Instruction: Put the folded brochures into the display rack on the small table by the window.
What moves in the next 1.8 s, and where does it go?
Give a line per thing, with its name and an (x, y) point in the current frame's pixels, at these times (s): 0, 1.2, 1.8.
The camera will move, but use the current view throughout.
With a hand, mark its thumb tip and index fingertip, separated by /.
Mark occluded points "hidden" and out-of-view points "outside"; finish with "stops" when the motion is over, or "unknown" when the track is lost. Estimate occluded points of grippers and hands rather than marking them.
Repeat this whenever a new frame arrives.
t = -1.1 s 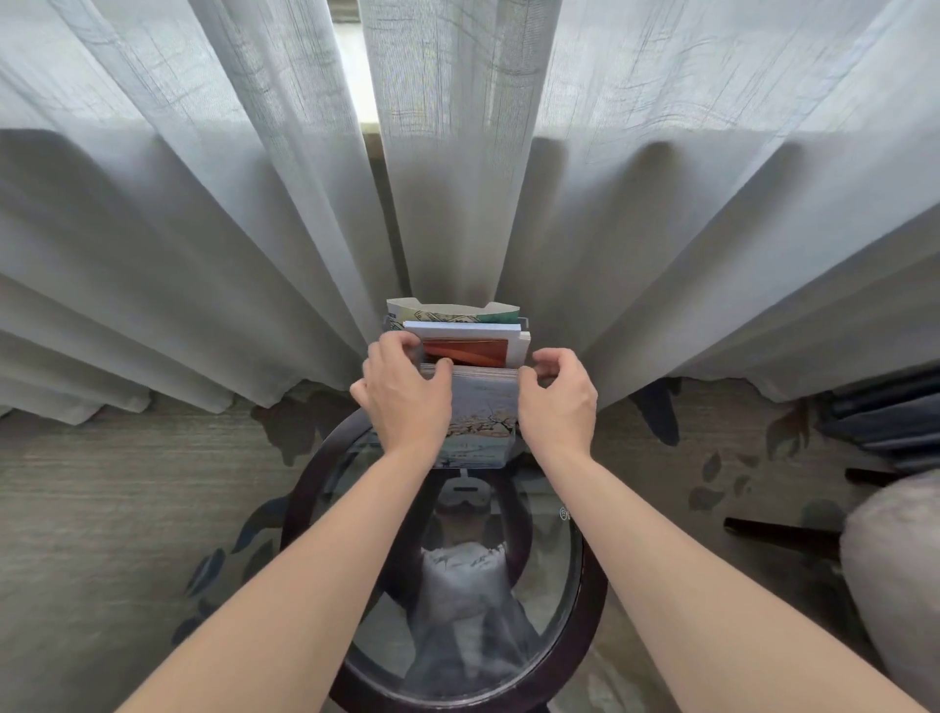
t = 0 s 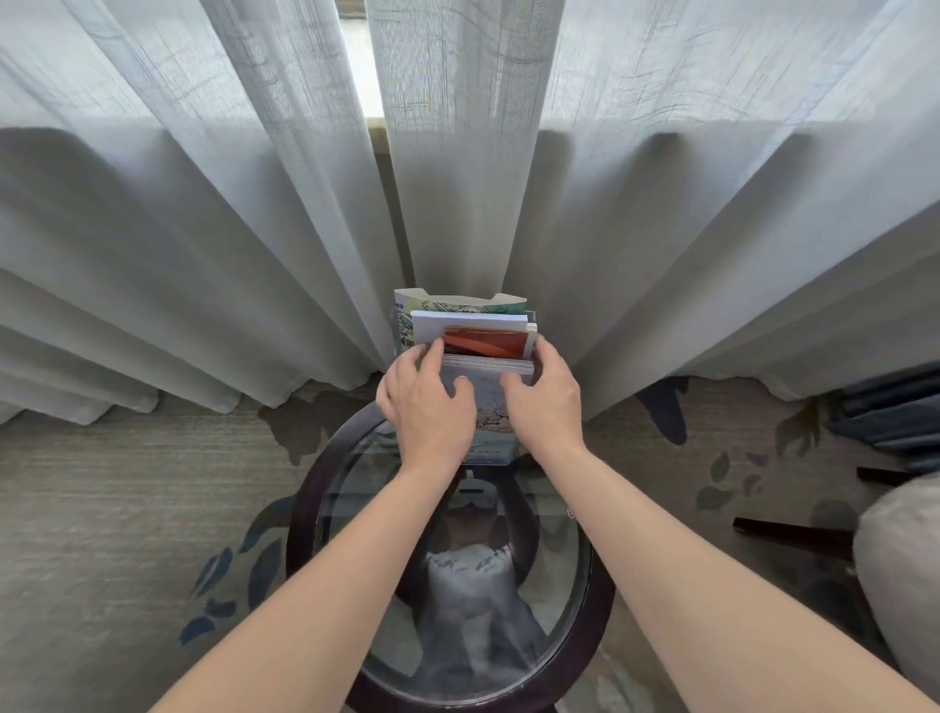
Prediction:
left hand: (455, 375)/(436, 336) (410, 411)/(397, 390) (414, 422)/(405, 400)
right hand: (512, 369)/(527, 332) (493, 439)/(514, 392) (487, 449)/(503, 397)

